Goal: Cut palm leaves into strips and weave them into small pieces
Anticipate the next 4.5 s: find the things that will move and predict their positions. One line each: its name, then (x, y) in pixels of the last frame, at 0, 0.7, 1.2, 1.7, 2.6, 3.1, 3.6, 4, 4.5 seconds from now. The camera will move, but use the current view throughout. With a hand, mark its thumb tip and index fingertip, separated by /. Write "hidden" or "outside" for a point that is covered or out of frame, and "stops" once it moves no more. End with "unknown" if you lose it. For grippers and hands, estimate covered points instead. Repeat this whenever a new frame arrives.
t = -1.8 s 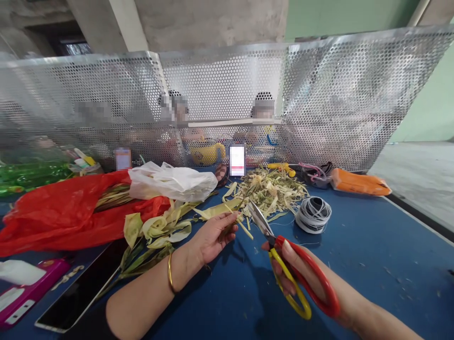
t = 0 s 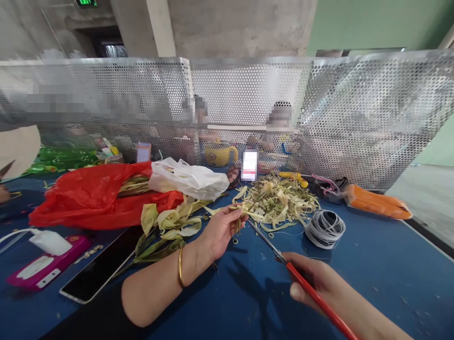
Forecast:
red and yellow scissors: (295, 272) (296, 269) (295, 270) (301, 261) (315, 275) (324, 273) (348, 259) (342, 267) (312, 261)
small woven palm strip piece: (239, 210) (246, 214) (246, 215) (241, 222) hidden hidden hidden hidden hidden
broad yellow-green palm leaf: (222, 211) (222, 211) (222, 211) (222, 211) (222, 211) (222, 211) (222, 211) (227, 211) (233, 212)
left hand: (244, 211)/(241, 207) (248, 216)/(245, 208) (247, 216)/(246, 209) (238, 210)/(243, 215) (251, 232)/(242, 235) (272, 232)/(278, 229) (302, 263)/(306, 264) (262, 219)/(265, 222) (218, 214)/(221, 215)
right hand: (285, 287)/(278, 270) (281, 275)/(279, 265) (282, 274)/(281, 271) (289, 253)/(289, 247) (292, 261)/(289, 243) (295, 253)/(295, 236) (314, 240)/(313, 223) (307, 248)/(304, 235) (304, 248)/(298, 236)

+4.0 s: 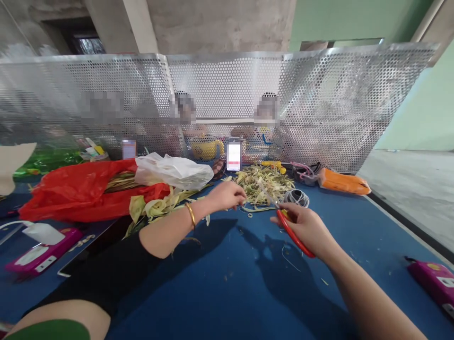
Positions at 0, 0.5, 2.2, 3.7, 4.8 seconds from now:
red and yellow scissors: (286, 222) (271, 224) (243, 231) (254, 232) (254, 232)
broad yellow-green palm leaf: (213, 198) (218, 198) (202, 178) (219, 186) (226, 217)
left hand: (239, 200)/(242, 203) (202, 199)/(204, 200) (183, 185)/(188, 185) (199, 193)/(203, 195) (221, 216)/(221, 218)
right hand: (273, 218)/(274, 210) (273, 220)/(271, 212) (246, 208)/(250, 211) (322, 197)/(321, 198) (236, 209)/(241, 216)

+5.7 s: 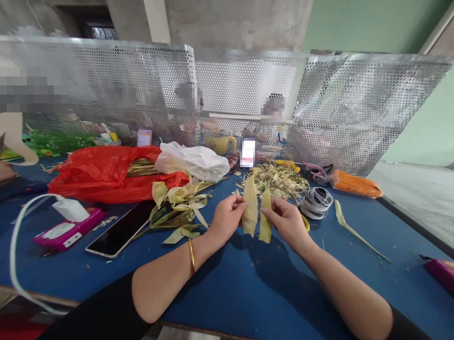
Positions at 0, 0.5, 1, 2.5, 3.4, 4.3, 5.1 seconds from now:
broad yellow-green palm leaf: (250, 206) (360, 166) (353, 225) stops
narrow green palm leaf: (201, 218) (201, 218) (204, 238) (240, 238) hidden (370, 234) (370, 234)
folded yellowish palm leaf: hidden hidden hidden hidden hidden (171, 170) (183, 172)
left hand: (249, 203)/(249, 207) (229, 186)/(229, 190) (189, 215)/(201, 215) (250, 209)/(249, 210) (203, 235)/(204, 236) (179, 181)/(178, 184) (188, 185)/(184, 188)
right hand: (260, 209)/(263, 212) (360, 174)/(371, 181) (342, 188)/(351, 193) (241, 230)/(245, 229) (346, 189)/(360, 199) unknown

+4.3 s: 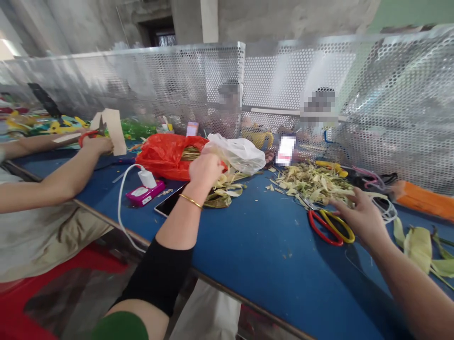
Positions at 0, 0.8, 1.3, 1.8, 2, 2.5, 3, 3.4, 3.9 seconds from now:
folded yellowish palm leaf: (221, 157) (236, 158) (315, 209) (314, 218) (307, 213) (353, 197) (435, 239) (440, 243) (447, 248)
bent dark olive palm leaf: (219, 198) (219, 198) (219, 198) (219, 198) (219, 198) (219, 198) (239, 223) (240, 214) (262, 205)
left hand: (223, 168)/(221, 171) (234, 171)/(229, 174) (291, 223)/(292, 225) (300, 229)/(289, 232) (285, 213)/(284, 212) (260, 198)/(263, 200) (236, 217)/(242, 206) (239, 212)/(240, 207) (265, 193)/(261, 199)

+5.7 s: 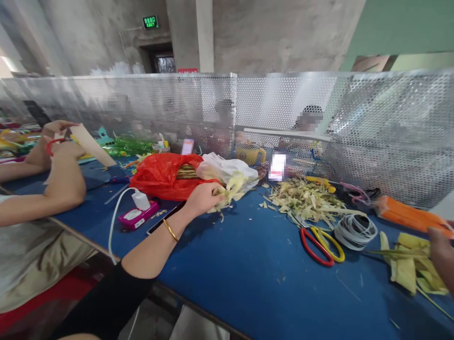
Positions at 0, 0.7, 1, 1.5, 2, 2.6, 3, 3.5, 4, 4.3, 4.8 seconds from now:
red and yellow scissors: (319, 243) (319, 243) (319, 243) (319, 243) (319, 243) (319, 243) (319, 243) (314, 244) (314, 242) (345, 241) (309, 232)
crumpled pale palm leaf bunch: (231, 190) (266, 227) (266, 237) stops
long pale palm leaf with green tip: hidden (229, 197) (237, 194) (236, 195) (276, 212) (280, 216) (264, 206) (254, 191) (250, 188) (248, 187) (246, 185)
left hand: (224, 197)/(223, 197) (269, 216)/(267, 221) (234, 202)/(233, 201) (224, 198)/(224, 199) (254, 200)/(259, 203) (279, 205)/(275, 207) (256, 190)/(255, 193) (255, 186)/(251, 192) (255, 187)/(252, 190) (254, 186)/(251, 189) (251, 184)/(249, 186)

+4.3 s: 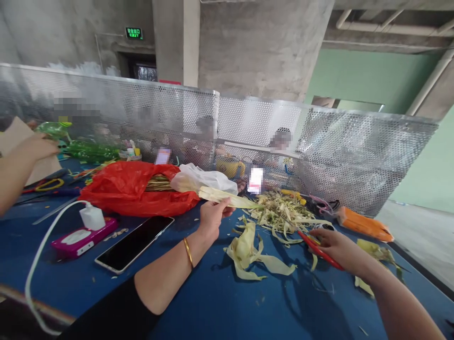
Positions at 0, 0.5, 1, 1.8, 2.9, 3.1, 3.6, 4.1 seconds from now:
red and yellow scissors: (316, 248) (287, 241) (288, 244) (291, 245) (289, 244) (291, 252) (298, 264) (298, 264)
long pale palm leaf with green tip: (227, 198) (225, 195) (235, 203) (231, 199) (244, 210) (257, 236) (277, 292) (271, 295)
left hand: (233, 198)/(230, 200) (230, 194)/(228, 197) (239, 203)/(240, 211) (233, 198)/(233, 204) (239, 200)/(236, 206) (254, 216)/(249, 222) (285, 261)/(273, 270) (276, 239)/(268, 251)
right hand: (307, 246)/(304, 236) (279, 234)/(273, 237) (273, 232)/(275, 239) (275, 233)/(278, 242) (287, 242)/(289, 238) (292, 248)/(292, 244) (270, 240)/(279, 249) (278, 241)/(277, 249)

